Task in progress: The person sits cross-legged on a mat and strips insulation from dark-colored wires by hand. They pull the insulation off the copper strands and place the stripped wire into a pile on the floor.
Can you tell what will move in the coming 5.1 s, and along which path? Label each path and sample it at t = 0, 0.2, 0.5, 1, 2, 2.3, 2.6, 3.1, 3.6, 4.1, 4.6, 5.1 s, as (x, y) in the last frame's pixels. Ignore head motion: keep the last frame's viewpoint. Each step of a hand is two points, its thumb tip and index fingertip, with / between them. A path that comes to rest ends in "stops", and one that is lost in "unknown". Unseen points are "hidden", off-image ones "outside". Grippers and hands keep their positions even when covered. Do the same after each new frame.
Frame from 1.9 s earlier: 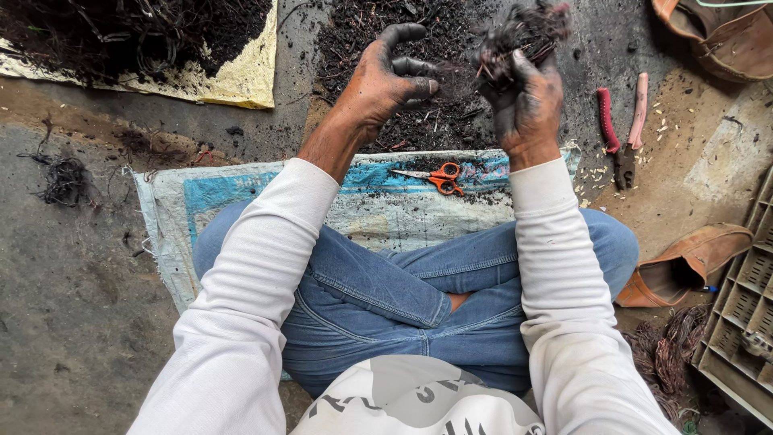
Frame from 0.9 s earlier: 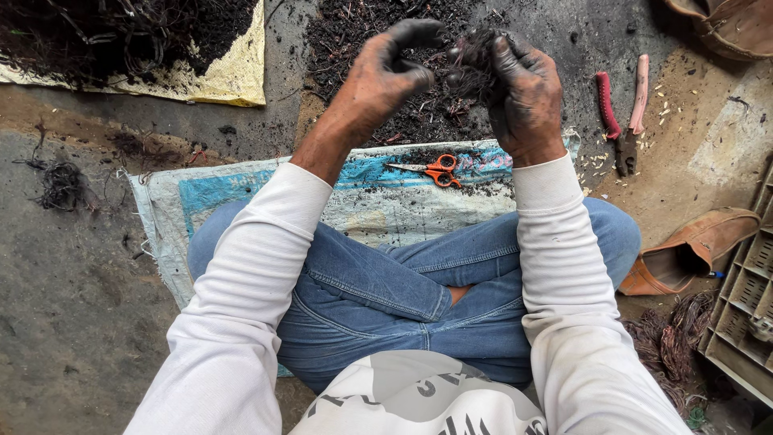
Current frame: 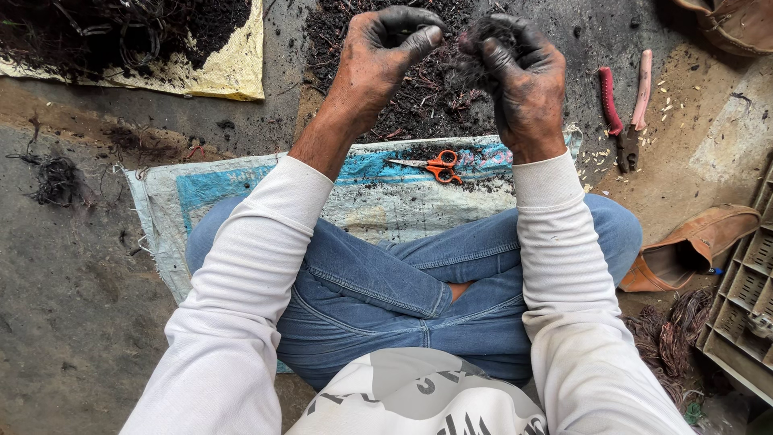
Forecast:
dark tangled wire bundle: (486, 51) (508, 42) (519, 47) hidden hidden hidden hidden hidden hidden hidden hidden hidden
clump of charred copper wire strands: hidden hidden hidden (458, 74) (458, 74) (459, 63) (461, 44) (460, 43) (467, 44) (458, 44) (464, 51) (455, 54)
left hand: (436, 41)/(435, 29) (417, 29)/(413, 14) outside outside outside (381, 21)/(390, 21) (430, 71)/(411, 44) (434, 78)/(423, 56) (428, 62)/(423, 55) (425, 48)/(415, 36) (444, 72)/(440, 24) (420, 44)/(427, 42)
right hand: (490, 44)/(492, 20) (512, 35)/(512, 24) (515, 42)/(515, 29) unknown

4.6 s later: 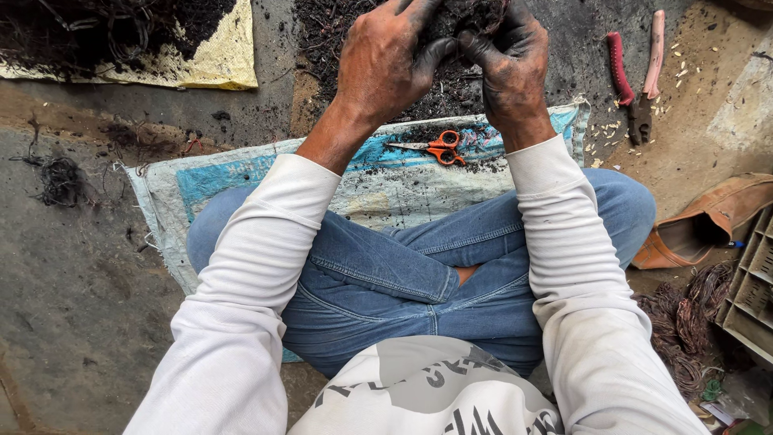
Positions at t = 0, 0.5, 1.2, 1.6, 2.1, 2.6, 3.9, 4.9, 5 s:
clump of charred copper wire strands: (469, 17) (460, 22) (449, 31) (447, 41) (448, 42) (442, 44) (430, 52) (442, 15) (444, 15)
left hand: (448, 44)/outside (423, 15)/(429, 13) (439, 38)/(424, 16) (429, 39)/(419, 27) stops
right hand: (462, 40)/(470, 6) (474, 36)/(480, 5) (453, 41)/(457, 18) (453, 43)/(451, 33) (449, 42)/(452, 35) (445, 43)/(447, 29) (443, 57)/(449, 42) (449, 29)/(447, 10) (446, 33)/(437, 17)

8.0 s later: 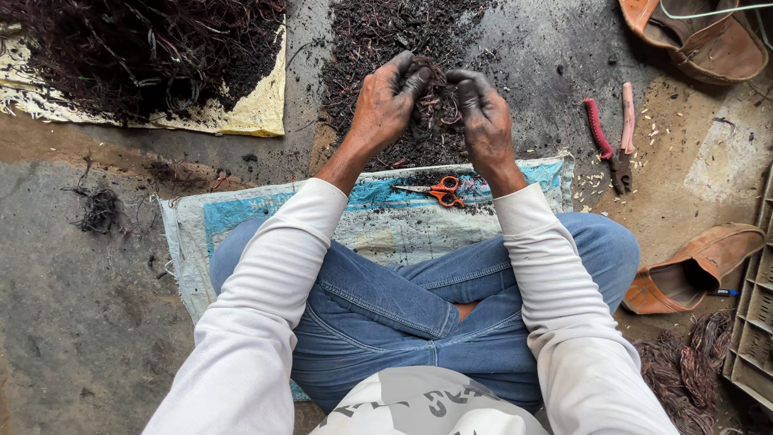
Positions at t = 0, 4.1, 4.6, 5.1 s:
clump of charred copper wire strands: (432, 87) (445, 124) (434, 124) (444, 114)
right hand: (457, 90)/(447, 81) (474, 104)/(468, 115) (459, 111)/(468, 108) (457, 113)/(459, 103)

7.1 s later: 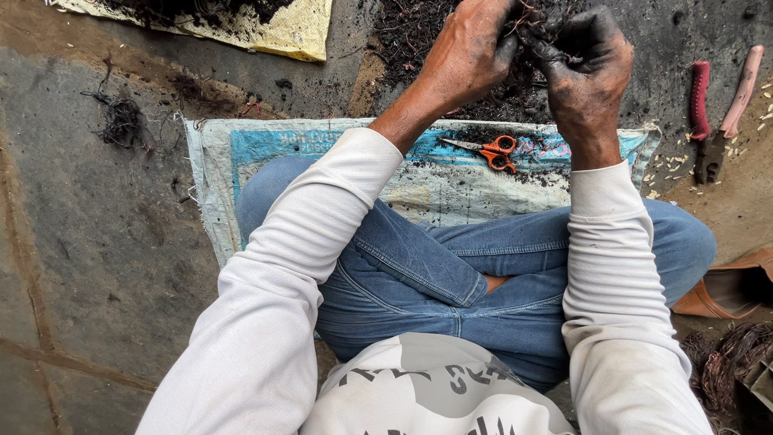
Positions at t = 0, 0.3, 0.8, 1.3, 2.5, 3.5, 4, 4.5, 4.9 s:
clump of charred copper wire strands: (536, 24) (533, 29) (529, 37) (524, 42) (527, 41) (532, 50) (527, 41) (521, 37) (538, 32)
left hand: (513, 37)/outside (511, 40)/(526, 2) (522, 24)/(525, 6) (517, 14)/(515, 11) (516, 53)/(508, 21) (517, 37)/(509, 22) (508, 26)/(507, 24) (488, 14)/(487, 25) (512, 16)/(519, 21)
right hand: (532, 41)/(552, 39) (529, 48)/(548, 36) (542, 45)/(543, 32) (543, 36)/(552, 27) (548, 36)/(566, 16) (556, 31)/(554, 20) (612, 27)/(615, 17) (576, 26)/(576, 16) (533, 41)/(542, 19)

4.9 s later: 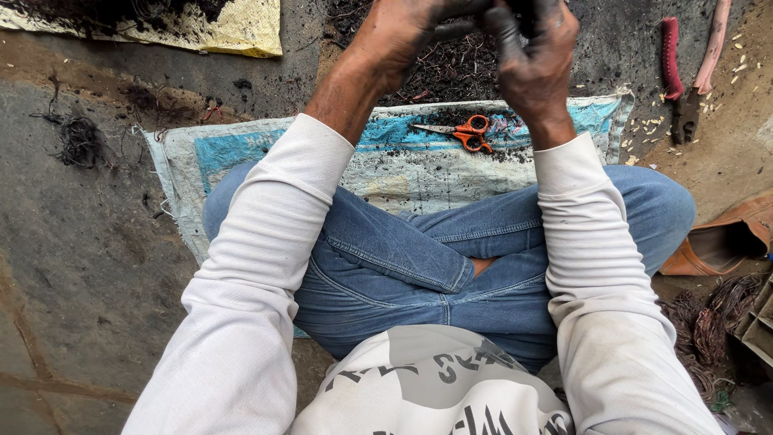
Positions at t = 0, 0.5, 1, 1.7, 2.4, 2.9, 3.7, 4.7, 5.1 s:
clump of charred copper wire strands: (493, 7) (495, 21) (481, 16) (486, 26) (494, 11) (517, 15) (506, 53) (560, 29) (544, 25)
left hand: outside (470, 5)/(467, 1) (475, 12)/(463, 1) (484, 9)/outside (475, 12)/outside (493, 21)/outside (488, 45)/(493, 19) (531, 19)/outside (514, 20)/(530, 7)
right hand: (487, 18)/outside outside (499, 9)/outside (501, 11)/outside (513, 9)/outside (539, 13)/(530, 2) (527, 59)/(533, 22) (572, 39)/(572, 16) (562, 32)/(559, 15)

